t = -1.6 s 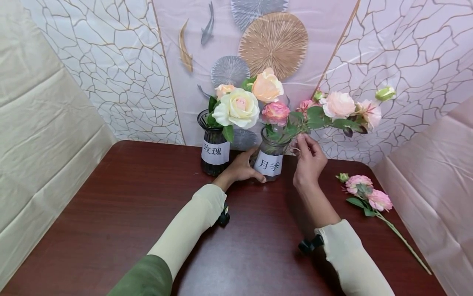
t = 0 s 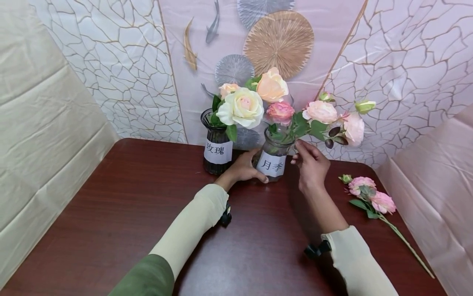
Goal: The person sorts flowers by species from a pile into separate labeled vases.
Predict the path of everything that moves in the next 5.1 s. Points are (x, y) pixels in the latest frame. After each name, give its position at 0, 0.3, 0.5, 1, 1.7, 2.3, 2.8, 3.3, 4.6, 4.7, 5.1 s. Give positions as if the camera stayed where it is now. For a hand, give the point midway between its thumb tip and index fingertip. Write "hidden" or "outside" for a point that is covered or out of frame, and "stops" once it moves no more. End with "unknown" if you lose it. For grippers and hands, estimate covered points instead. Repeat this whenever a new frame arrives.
bright pink double-bloom rose sprig: (374, 206) (374, 206) (374, 206) (374, 206) (374, 206) (374, 206) (374, 206) hidden (366, 170) (367, 171) (373, 164)
right hand: (301, 140) (306, 149) (309, 152) (316, 158) (336, 165) (369, 179) (396, 211) unknown

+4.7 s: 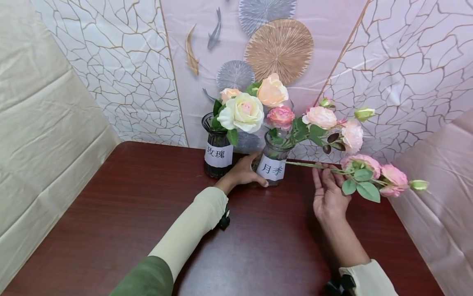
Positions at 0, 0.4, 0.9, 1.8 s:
bright pink double-bloom rose sprig: (366, 175) (371, 168) (360, 148) (327, 140)
right hand: (333, 166) (336, 156) (319, 143) (295, 144)

